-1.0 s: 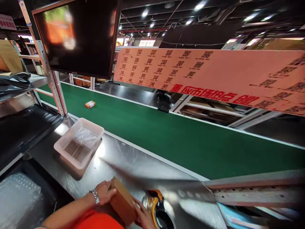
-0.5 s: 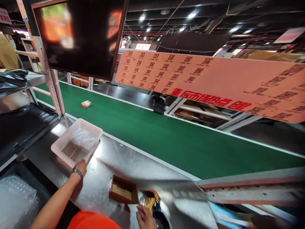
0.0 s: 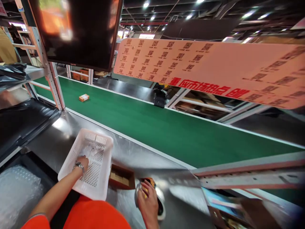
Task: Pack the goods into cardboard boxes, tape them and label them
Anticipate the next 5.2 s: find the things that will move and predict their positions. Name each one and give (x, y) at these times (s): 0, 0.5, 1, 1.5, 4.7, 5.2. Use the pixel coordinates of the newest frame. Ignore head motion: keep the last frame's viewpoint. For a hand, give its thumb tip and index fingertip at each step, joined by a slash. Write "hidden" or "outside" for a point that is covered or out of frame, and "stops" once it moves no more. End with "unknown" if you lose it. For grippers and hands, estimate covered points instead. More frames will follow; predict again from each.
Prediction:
small brown cardboard box: (122, 177) (122, 177) (122, 177) (122, 177) (121, 178) (121, 186)
white perforated plastic basket: (88, 162) (74, 143) stops
translucent bubble wrap pouch: (91, 155) (99, 160) (113, 180) hidden hidden (118, 186)
small packaged product: hidden (87, 152) (87, 152) (96, 150) hidden hidden
left hand: (89, 164)/(89, 163) (103, 168)/(104, 170) (98, 165)/(99, 162) (93, 156)/(95, 152) (111, 177)/(109, 168) (114, 197)/(115, 178)
right hand: (139, 187)/(140, 183) (114, 182)/(114, 174) (120, 179)/(118, 181) unknown

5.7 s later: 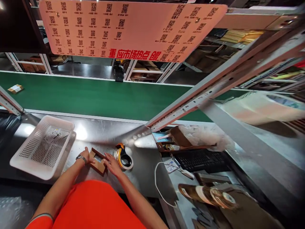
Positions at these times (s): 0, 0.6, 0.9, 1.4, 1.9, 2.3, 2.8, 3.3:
yellow tape dispenser with tape roll: (123, 158) (122, 157) (119, 154) (101, 159) (99, 160) (99, 161) (105, 166) (106, 168)
left hand: (94, 163)/(90, 153) (93, 152)/(91, 155) unknown
right hand: (103, 160)/(102, 155) (114, 159)/(120, 151) (116, 157)/(118, 148) (105, 154)/(102, 153) (103, 159)/(101, 157) (100, 161)/(100, 157) (106, 173)/(104, 164) (107, 175)/(105, 166)

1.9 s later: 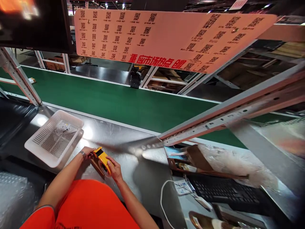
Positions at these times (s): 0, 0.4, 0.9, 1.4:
yellow tape dispenser with tape roll: (103, 160) (102, 161) (108, 168) (109, 169)
left hand: (97, 147)/(95, 152) (97, 150)/(95, 153) (96, 152)/(94, 155) (97, 158)/(97, 160)
right hand: (107, 160)/(104, 158) (104, 161)/(103, 158) (108, 175)/(107, 166) (108, 177)/(108, 168)

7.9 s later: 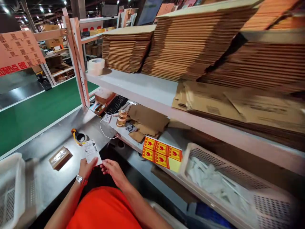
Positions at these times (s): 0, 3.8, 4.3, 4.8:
white shipping label: (92, 153) (71, 158) (71, 157) (68, 159)
left hand: (99, 157)/(96, 163) (66, 163)/(66, 154) (67, 163)/(66, 154) (56, 162)/(54, 153)
right hand: (101, 161)/(100, 165) (74, 160)/(75, 162) (74, 159)/(74, 161) (72, 160)/(73, 162)

